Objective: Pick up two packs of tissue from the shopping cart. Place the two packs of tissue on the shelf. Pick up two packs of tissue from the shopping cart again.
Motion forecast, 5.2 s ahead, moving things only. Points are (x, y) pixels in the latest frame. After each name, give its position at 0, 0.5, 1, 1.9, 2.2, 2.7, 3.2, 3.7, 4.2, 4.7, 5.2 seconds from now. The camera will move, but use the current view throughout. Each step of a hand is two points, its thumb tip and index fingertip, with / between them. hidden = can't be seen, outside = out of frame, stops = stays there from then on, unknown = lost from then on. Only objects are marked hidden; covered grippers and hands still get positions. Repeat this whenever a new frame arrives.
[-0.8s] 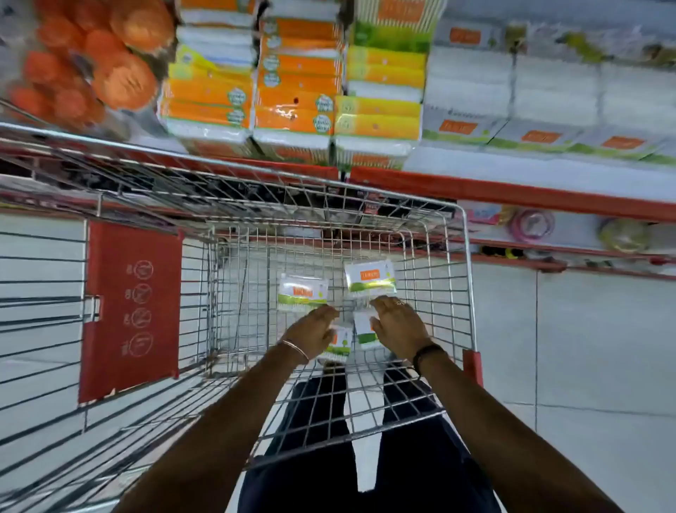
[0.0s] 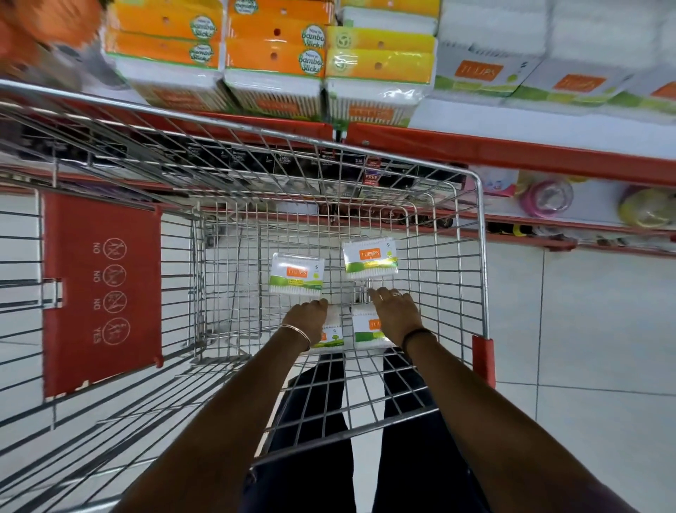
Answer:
white tissue pack with orange and green label: (326, 330) (324, 324) (355, 257) (517, 92) (507, 84) (485, 84) stops
white tissue pack with orange and green label: (369, 326) (367, 322) (426, 263) (607, 93) (575, 94) (592, 95) stops
white tissue pack with orange and green label: (297, 274) (297, 274) (297, 274) (297, 274) (297, 274) (297, 274) (308, 275) (312, 293) (317, 271) (410, 203) (653, 160)
white tissue pack with orange and green label: (370, 257) (370, 257) (370, 257) (370, 257) (370, 257) (370, 257) (359, 258) (362, 272) (379, 267) (561, 219) outside
left hand: (318, 327)/(320, 303) (312, 329)/(319, 302) (328, 275)/(345, 231) (482, 128)/(526, 58) (471, 119)/(514, 68) (397, 174)/(414, 154) (304, 285)/(307, 252) (300, 287)/(298, 259) (300, 284)/(309, 253) (439, 234)/(447, 177) outside
right hand: (390, 316)/(373, 289) (389, 323)/(371, 292) (453, 284)/(437, 235) (653, 118)/(637, 54) (615, 119)/(603, 61) (485, 195)/(478, 166) (366, 273)/(368, 237) (377, 271)/(374, 241) (403, 278)/(389, 242) (603, 250)/(600, 180) outside

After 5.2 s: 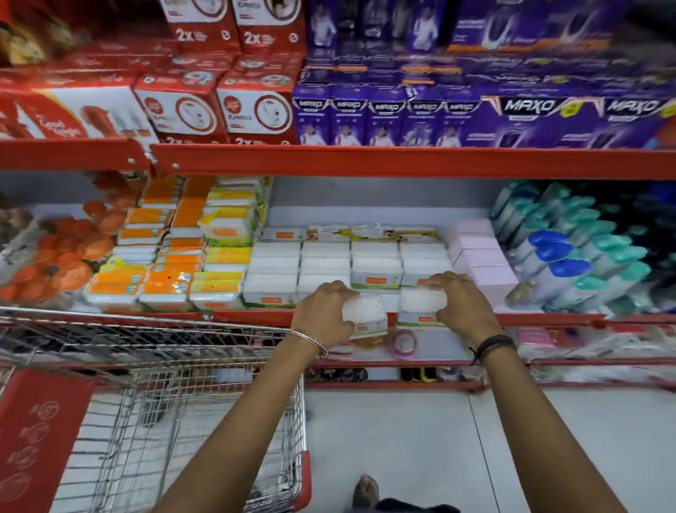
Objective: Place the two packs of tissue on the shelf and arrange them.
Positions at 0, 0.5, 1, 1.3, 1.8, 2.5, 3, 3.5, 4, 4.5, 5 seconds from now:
white tissue pack with orange and green label: (364, 315) (403, 293) (395, 283) (392, 282) (381, 285) stops
white tissue pack with orange and green label: (421, 306) (433, 293) (424, 287) (423, 287) (430, 289) stops
left hand: (351, 323)/(356, 290) (378, 303)/(394, 275) (374, 293)/(386, 268) (373, 292)/(382, 271) (383, 280)/(375, 294) (310, 288)/(307, 304) (274, 282)/(269, 297) (281, 284)/(279, 296) (290, 266)/(283, 249) (300, 276)/(293, 261) (345, 273)/(339, 253)
right hand: (441, 316)/(426, 285) (456, 302)/(438, 279) (449, 294)/(432, 272) (446, 298)/(430, 272) (426, 282)/(423, 293) (374, 298)/(373, 305) (318, 283)/(322, 293) (325, 280)/(331, 296) (327, 268)/(346, 249) (324, 271)/(346, 252) (383, 269)/(400, 254)

